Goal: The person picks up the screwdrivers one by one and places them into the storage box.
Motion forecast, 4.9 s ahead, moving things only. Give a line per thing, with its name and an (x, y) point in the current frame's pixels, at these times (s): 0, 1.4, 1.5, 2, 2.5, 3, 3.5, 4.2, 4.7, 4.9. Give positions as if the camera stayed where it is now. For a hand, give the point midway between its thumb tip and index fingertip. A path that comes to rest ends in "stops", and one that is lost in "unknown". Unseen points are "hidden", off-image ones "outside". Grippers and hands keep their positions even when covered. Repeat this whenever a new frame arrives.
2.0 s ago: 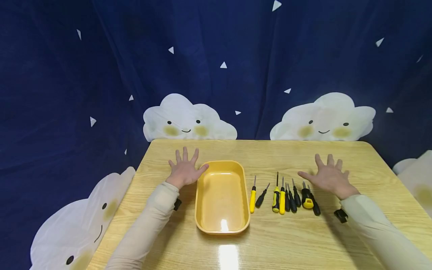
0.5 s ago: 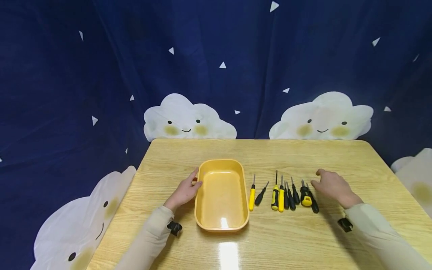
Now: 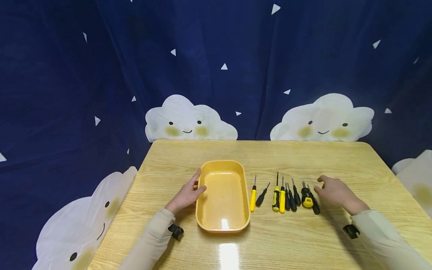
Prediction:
small black screwdriver: (314, 202) (314, 196) (313, 196) (315, 194) (316, 191) (309, 186) (297, 183) (280, 183) (266, 181) (261, 180)
right hand: (318, 185) (315, 197) (314, 196) (316, 192) (315, 190) (305, 183) (294, 180) (278, 177) (265, 176) (260, 176)

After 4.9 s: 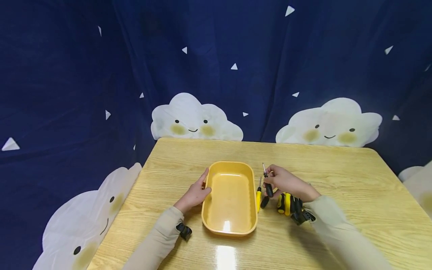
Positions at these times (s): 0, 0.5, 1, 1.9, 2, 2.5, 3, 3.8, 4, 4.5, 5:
small black screwdriver: (267, 181) (256, 181) (245, 178) (231, 179) (230, 181) (227, 184) (223, 187) (223, 192) (222, 193) (214, 192) (214, 192)
right hand: (266, 177) (255, 176) (244, 173) (231, 176) (230, 177) (227, 181) (224, 187) (223, 190) (224, 191) (223, 189) (222, 184)

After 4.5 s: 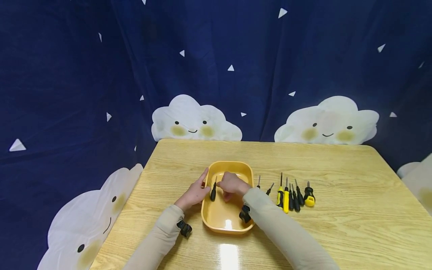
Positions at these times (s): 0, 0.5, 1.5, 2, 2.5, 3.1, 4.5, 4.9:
right hand: (222, 188) (220, 182) (250, 175) (269, 174) (286, 174) (305, 185) (312, 192) (310, 192)

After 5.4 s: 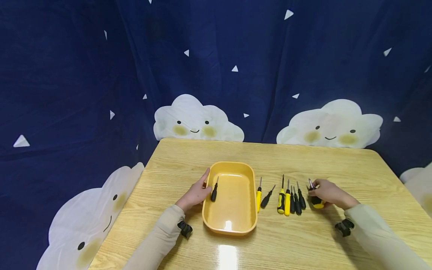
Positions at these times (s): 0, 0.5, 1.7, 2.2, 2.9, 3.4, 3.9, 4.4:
stubby black and yellow screwdriver: (315, 196) (310, 192) (285, 184) (271, 182) (252, 180) (242, 180) (233, 180) (226, 184)
right hand: (311, 192) (307, 186) (282, 178) (268, 175) (250, 175) (241, 176) (231, 176) (225, 180)

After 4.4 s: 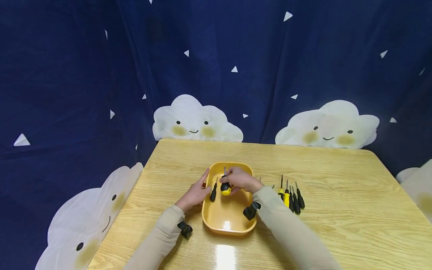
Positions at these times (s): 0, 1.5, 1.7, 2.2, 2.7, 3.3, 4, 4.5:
stubby black and yellow screwdriver: (225, 184) (225, 192) (223, 193) stops
right hand: (225, 180) (224, 189) (224, 189) (225, 188) (226, 181) (245, 173) (278, 177) (298, 185)

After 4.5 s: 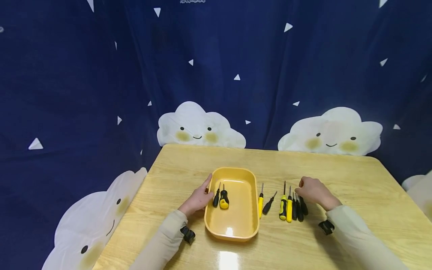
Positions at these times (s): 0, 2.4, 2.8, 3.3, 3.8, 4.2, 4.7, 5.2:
small black screwdriver: (303, 205) (305, 201) (304, 196) (296, 193) (285, 189) (275, 188) (264, 185) (254, 183)
right hand: (300, 190) (306, 201) (303, 191) (295, 188) (284, 184) (273, 181) (263, 178) (253, 178)

